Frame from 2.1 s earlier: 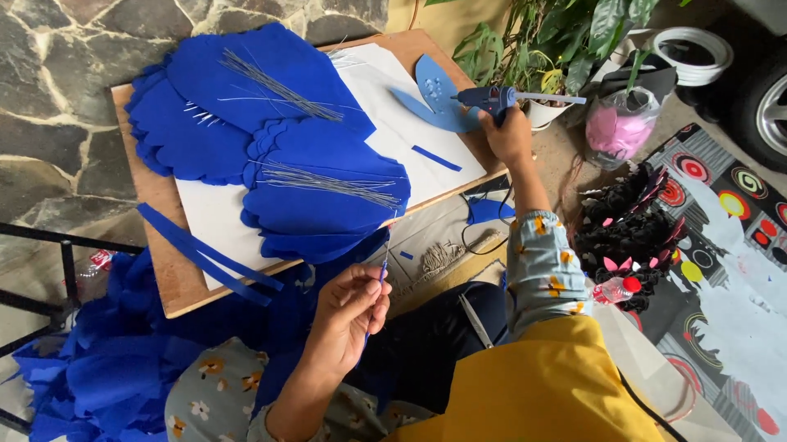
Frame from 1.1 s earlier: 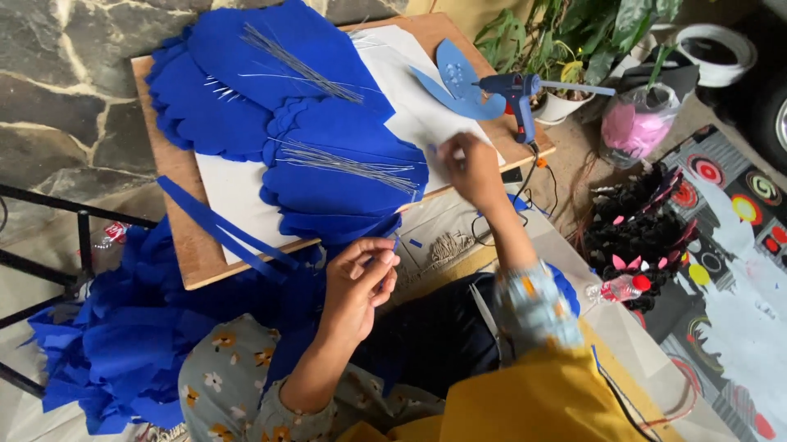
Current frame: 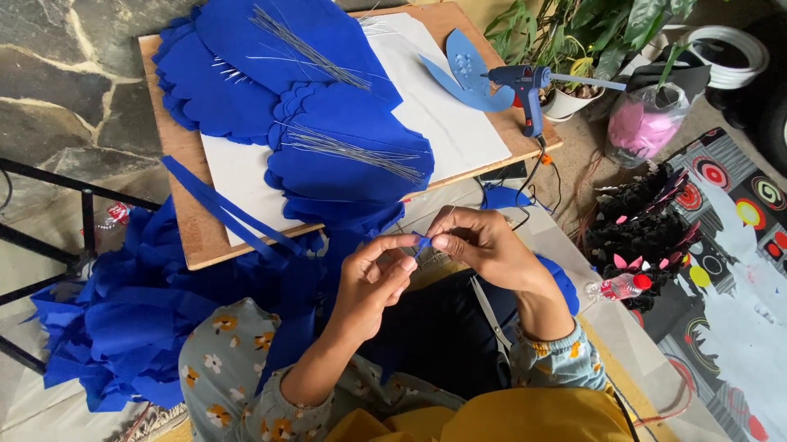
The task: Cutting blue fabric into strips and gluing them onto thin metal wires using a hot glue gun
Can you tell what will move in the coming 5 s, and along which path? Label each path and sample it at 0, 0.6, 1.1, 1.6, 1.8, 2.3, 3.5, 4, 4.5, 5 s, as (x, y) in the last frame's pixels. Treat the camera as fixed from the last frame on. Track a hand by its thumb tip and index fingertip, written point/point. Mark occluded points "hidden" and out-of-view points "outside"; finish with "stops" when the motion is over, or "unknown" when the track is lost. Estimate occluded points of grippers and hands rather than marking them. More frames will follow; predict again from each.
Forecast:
thin wire wrapped in blue fabric: (413, 253) (417, 252) (412, 239) (412, 244) (408, 258) (411, 250) (406, 246) stops
left hand: (413, 261)/(416, 242) (412, 262)/(417, 245) (398, 249)/(417, 235) (406, 247)/(410, 239) (407, 247)/(415, 251) (410, 253)/(408, 255) (405, 252)/(409, 258) (397, 247)/(402, 254) (401, 249)/(404, 253) (397, 242)/(400, 247)
right hand: (438, 237)/(431, 244) (439, 241)/(432, 249) (423, 248)/(425, 241) (420, 235)/(420, 241) (419, 241)/(419, 248) (423, 247)/(429, 253) (415, 247)/(416, 249) (422, 250)/(419, 213) (413, 242)/(408, 242) (415, 249)/(409, 244)

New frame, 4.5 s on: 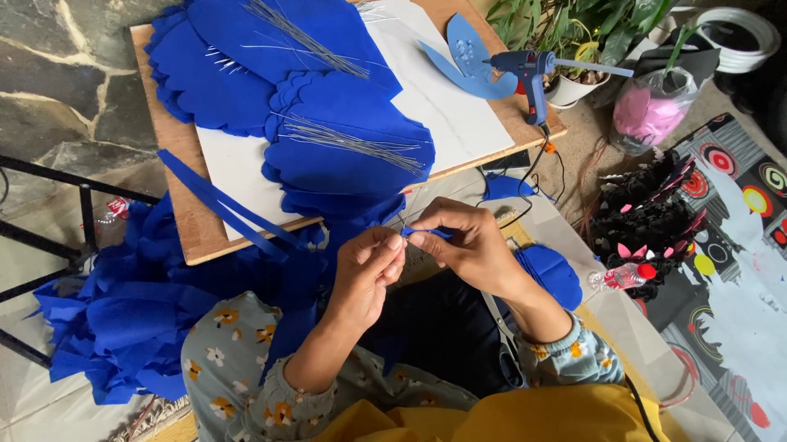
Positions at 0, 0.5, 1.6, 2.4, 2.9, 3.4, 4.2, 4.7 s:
short blue fabric strip: (427, 232) (413, 233) (424, 227) (417, 224) (432, 224) (417, 220) (433, 227) (427, 216)
left hand: (400, 241)/(404, 245) (396, 234)/(399, 239) (408, 242)/(410, 237) (397, 231)/(404, 232) (413, 240)/(412, 226) (404, 233)/(408, 219) (406, 237)/(411, 226) (412, 232)/(378, 216)
right hand: (413, 234)/(407, 235) (414, 241)/(408, 237) (420, 228)/(413, 231) (416, 224)/(414, 222) (417, 228)/(420, 226) (425, 221)/(422, 224) (418, 233)/(409, 216) (425, 216)/(426, 219)

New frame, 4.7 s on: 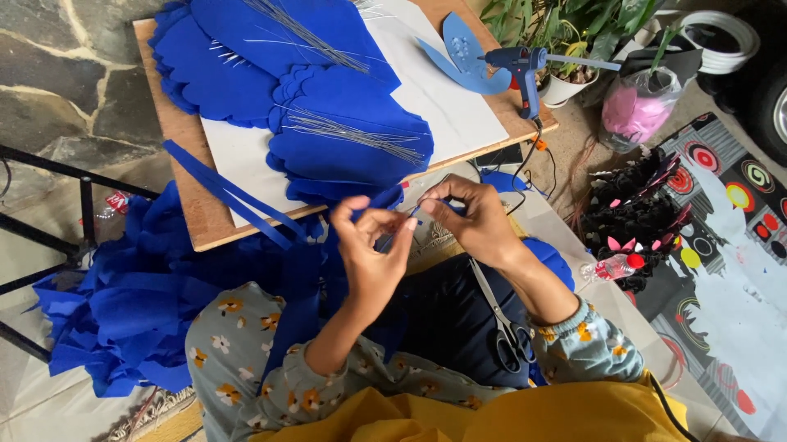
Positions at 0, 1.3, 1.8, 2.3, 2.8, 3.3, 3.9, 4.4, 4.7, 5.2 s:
blue hot glue gun: (520, 61) (520, 61) (519, 57) (536, 112) (480, 210) stops
thin wire wrapped in blue fabric: (406, 219) (392, 215) (389, 217) (376, 226) (379, 228) (382, 226) (385, 224) stops
short blue fabric strip: (424, 204) (422, 203) (421, 204) (410, 198) (413, 198) (413, 201) (406, 206) stops
left hand: (410, 219)/(376, 204) (398, 222)/(397, 205) (394, 223)/(393, 208) (380, 220)/(378, 203) (384, 225)/(382, 204) (389, 225)/(386, 207) (391, 226)/(389, 208) stops
right hand: (422, 204)/(423, 207) (460, 179)/(456, 175) (503, 85)/(515, 86) (525, 142)/(514, 147) (463, 238)/(479, 238) (465, 236)/(476, 233) (465, 237)/(478, 226) (463, 233)/(473, 221) stops

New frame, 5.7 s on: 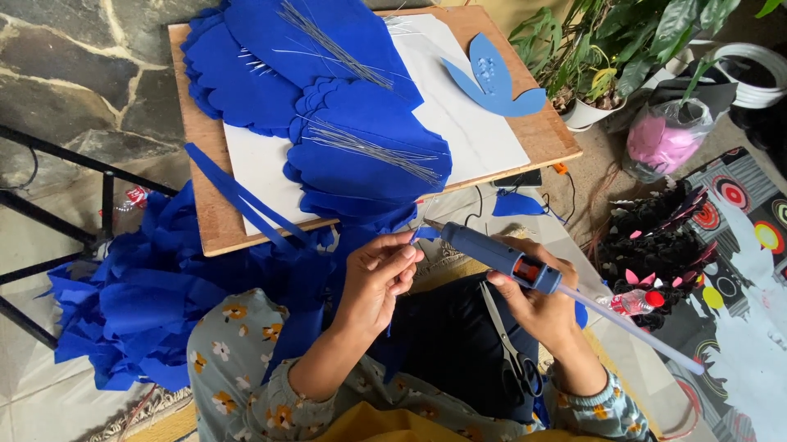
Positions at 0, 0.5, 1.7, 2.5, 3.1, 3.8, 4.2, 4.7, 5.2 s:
blue hot glue gun: (508, 259) (508, 242) (563, 92) (552, 92) stops
thin wire wrapped in blue fabric: (407, 248) (408, 251) (452, 272) (420, 243) (416, 245) (416, 244) (420, 244) (415, 241) (412, 236)
short blue fabric strip: (428, 232) (432, 234) (486, 266) (454, 233) (442, 235) (426, 239) (429, 236) (425, 234) (420, 228)
left hand: (411, 252)/(412, 234) (411, 253)/(411, 235) (454, 279)/(459, 267) (421, 250)/(422, 234) (419, 249)/(422, 236) (413, 243)/(421, 240) (422, 248)/(422, 238) (419, 243)/(418, 237) (409, 234)/(409, 232)
right hand: (486, 272)/(500, 247) (487, 256)/(502, 242) (550, 109)/(556, 99) (555, 154)/(542, 149) (438, 236)/(436, 245) (433, 237)/(424, 242) (437, 233)/(428, 240) (433, 231)/(424, 238) (423, 228)/(418, 230)

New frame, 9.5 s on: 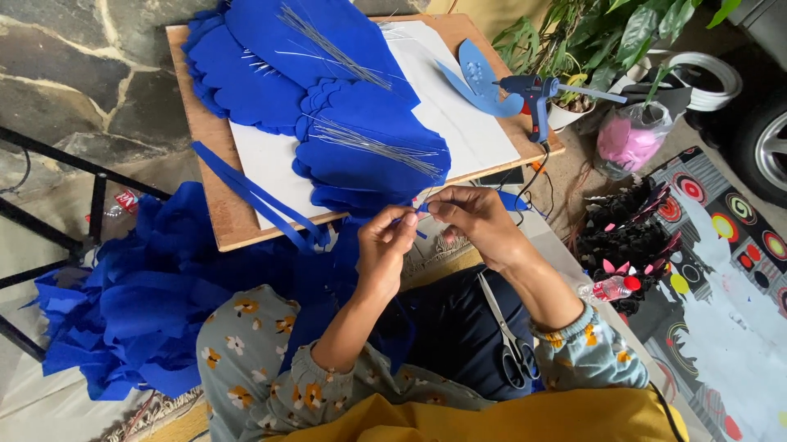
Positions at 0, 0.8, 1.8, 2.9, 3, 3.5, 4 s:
thin wire wrapped in blue fabric: (409, 215) (414, 212) (413, 210) (415, 212) (414, 214) (423, 208) (417, 247)
short blue fabric strip: (423, 207) (426, 205) (424, 199) (425, 200) (425, 201) (450, 190) (447, 198)
right hand: (434, 208)/(427, 210) (435, 202)/(431, 206) (434, 197)/(427, 201) (432, 199)/(428, 205) (432, 198)/(427, 206) (434, 190)/(434, 193) (437, 199)/(432, 204)

